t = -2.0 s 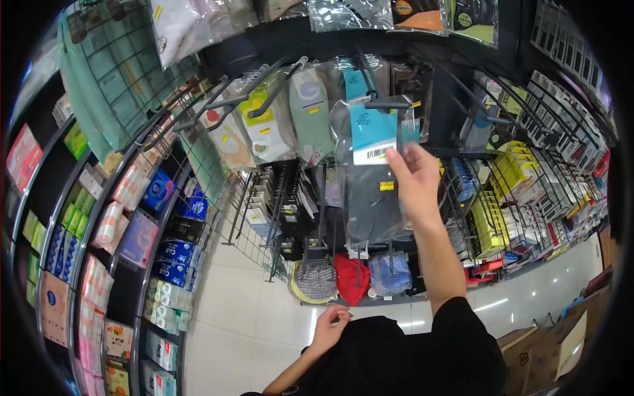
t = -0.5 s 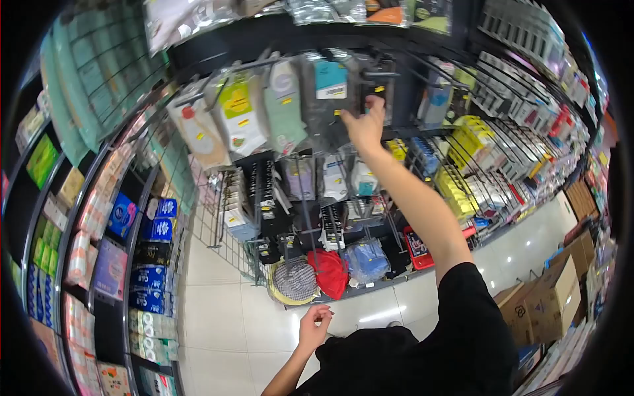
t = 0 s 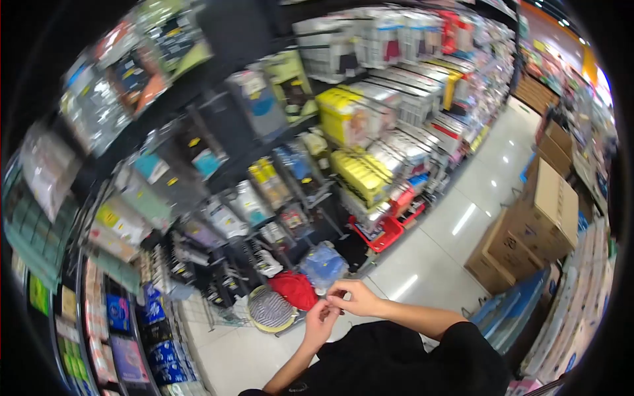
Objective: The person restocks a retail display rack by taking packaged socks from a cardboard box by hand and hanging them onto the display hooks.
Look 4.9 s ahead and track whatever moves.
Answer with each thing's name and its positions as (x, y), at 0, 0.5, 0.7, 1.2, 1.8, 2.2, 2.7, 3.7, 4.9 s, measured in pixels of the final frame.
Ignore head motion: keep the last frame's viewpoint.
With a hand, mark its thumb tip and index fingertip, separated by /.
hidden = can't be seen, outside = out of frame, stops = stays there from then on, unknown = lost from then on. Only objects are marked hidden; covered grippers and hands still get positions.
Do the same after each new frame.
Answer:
black sock pack with teal label: hidden hidden hidden hidden hidden hidden hidden (550, 119) (540, 173)
left hand: (338, 310)/(337, 304) (433, 269)/(433, 264) (448, 261)/(447, 257) (471, 201)/(469, 200) (488, 171)/(487, 170) (509, 146)/(508, 146) (521, 140)/(519, 139) (524, 119)/(523, 119) (532, 125)/(531, 125)
right hand: (330, 299)/(330, 296) (440, 267)/(439, 265) (455, 258)/(455, 257) (475, 198)/(474, 198) (491, 168)/(491, 167) (511, 145)/(510, 145) (523, 137)/(523, 136) (528, 117)/(528, 116) (545, 175)/(545, 176)

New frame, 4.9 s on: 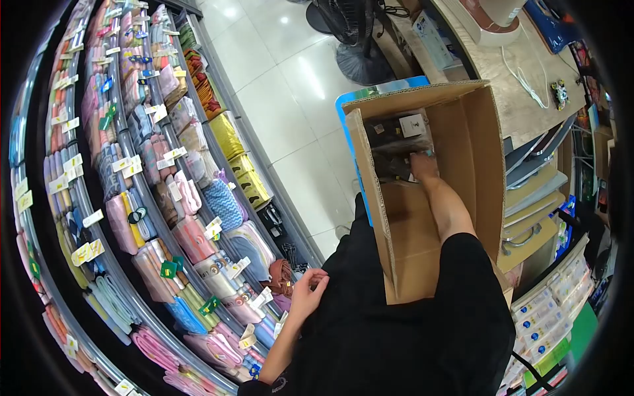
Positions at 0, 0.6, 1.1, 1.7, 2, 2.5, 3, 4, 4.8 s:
black sock pack with teal label: (400, 165) (426, 180) (373, 284) (271, 389) outside outside outside outside outside
left hand: (327, 278)/(325, 274) (312, 308)/(311, 302) (296, 335)/(292, 328) (292, 392)/outside outside outside outside outside outside
right hand: (416, 167)/(416, 160) (438, 181)/(436, 169) (387, 284)/(386, 268) (274, 389)/(272, 388) outside (333, 395)/(334, 394) outside outside outside

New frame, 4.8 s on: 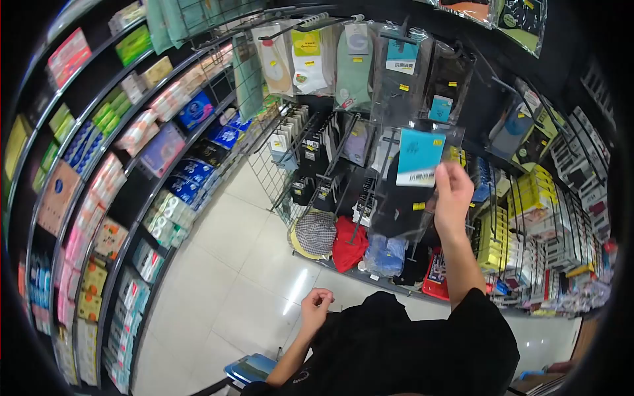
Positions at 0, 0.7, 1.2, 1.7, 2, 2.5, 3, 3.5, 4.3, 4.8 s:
black sock pack with teal label: (413, 185) (399, 131) (400, 120) (406, 89) (400, 86) (400, 86) (400, 86) (400, 86) hidden hidden
left hand: (330, 295)/(329, 294) (315, 278)/(316, 279) (323, 275)/(324, 277) (326, 275)/(328, 276) (333, 274)/(335, 275) (354, 291)/(353, 290) (425, 325)/(424, 324) (484, 350)/(483, 349) (538, 344)/(537, 344) (551, 346)/(550, 346)
right hand: (436, 167)/(433, 174) (426, 101)/(419, 108) (420, 90)/(417, 99) (421, 68)/(423, 73) (421, 91)/(443, 77) (362, 300)/(364, 295) (432, 331)/(432, 329) (489, 355)/(489, 355) (538, 348)/(537, 348) (553, 349)/(553, 349)

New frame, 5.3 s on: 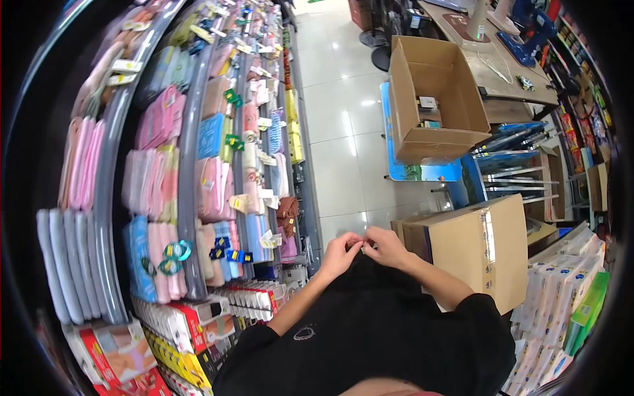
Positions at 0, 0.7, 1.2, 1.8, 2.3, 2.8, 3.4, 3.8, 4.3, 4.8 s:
black sock pack with teal label: (428, 124) (428, 124) (428, 124) (416, 128) (418, 113) (407, 35) (212, 215) (267, 339) (316, 371) outside
left hand: (360, 243)/(360, 240) (335, 142)/(335, 142) (338, 128)/(336, 128) (358, 133)/(354, 134) (362, 122)/(360, 123) (339, 135)/(338, 134) (260, 229)/(243, 228) (273, 345)/(271, 343) (319, 378)/(316, 376) outside
right hand: (365, 244)/(369, 241) (398, 105)/(399, 104) (431, 110)/(432, 112) (416, 122)/(415, 121) (422, 116)/(421, 117) (413, 40)/(416, 38) (222, 211)/(226, 211) (283, 295)/(280, 296) (302, 370)/(298, 371) outside

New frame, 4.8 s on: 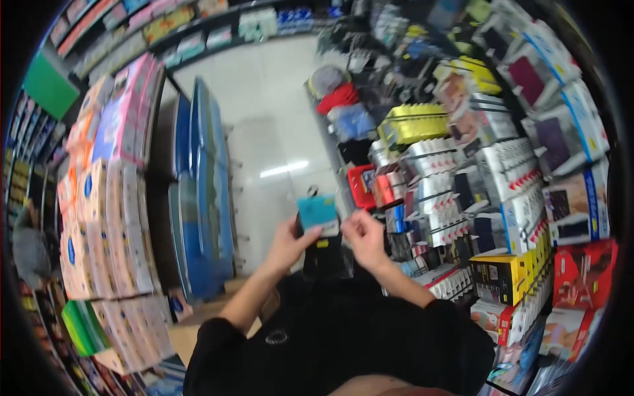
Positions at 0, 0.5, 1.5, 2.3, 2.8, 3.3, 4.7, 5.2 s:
black sock pack with teal label: (323, 241) (284, 150) (291, 1) outside outside outside stops
left hand: (319, 229)/(319, 220) (276, 153)/(275, 149) (252, 59)/(255, 58) (266, 37)/(272, 36) (287, 26)/(293, 27) (280, 21)/(287, 21) (265, 63)/(267, 64) (261, 100)/(264, 102)
right hand: (343, 225)/(345, 228) (292, 130)/(296, 130) outside outside outside outside (260, 57)/(261, 60) (257, 101)/(258, 102)

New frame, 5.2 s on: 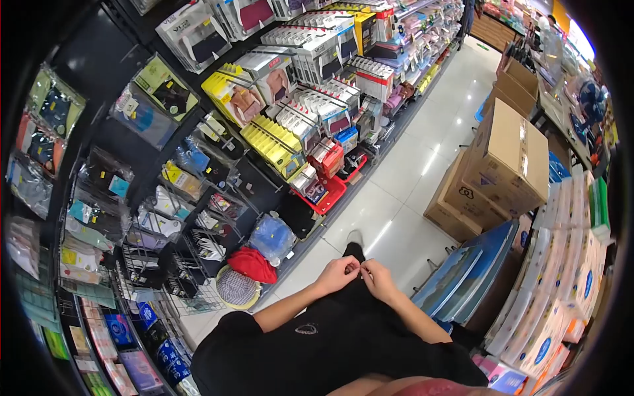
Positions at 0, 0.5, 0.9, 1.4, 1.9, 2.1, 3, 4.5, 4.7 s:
left hand: (358, 270)/(356, 268) (405, 163)/(404, 162) (437, 127)/(436, 127) (467, 94)/(466, 95) (473, 78)/(473, 79) (473, 69)/(472, 70) (478, 59)/(477, 59) (484, 58)/(483, 60) (483, 59)/(483, 61)
right hand: (362, 271)/(363, 269) (409, 163)/(409, 161) (441, 127)/(443, 124) (470, 94)/(472, 94) (476, 78)/(478, 79) (483, 69)/(483, 70) (519, 104)/(520, 109) (514, 106)/(514, 109) (518, 105)/(519, 108)

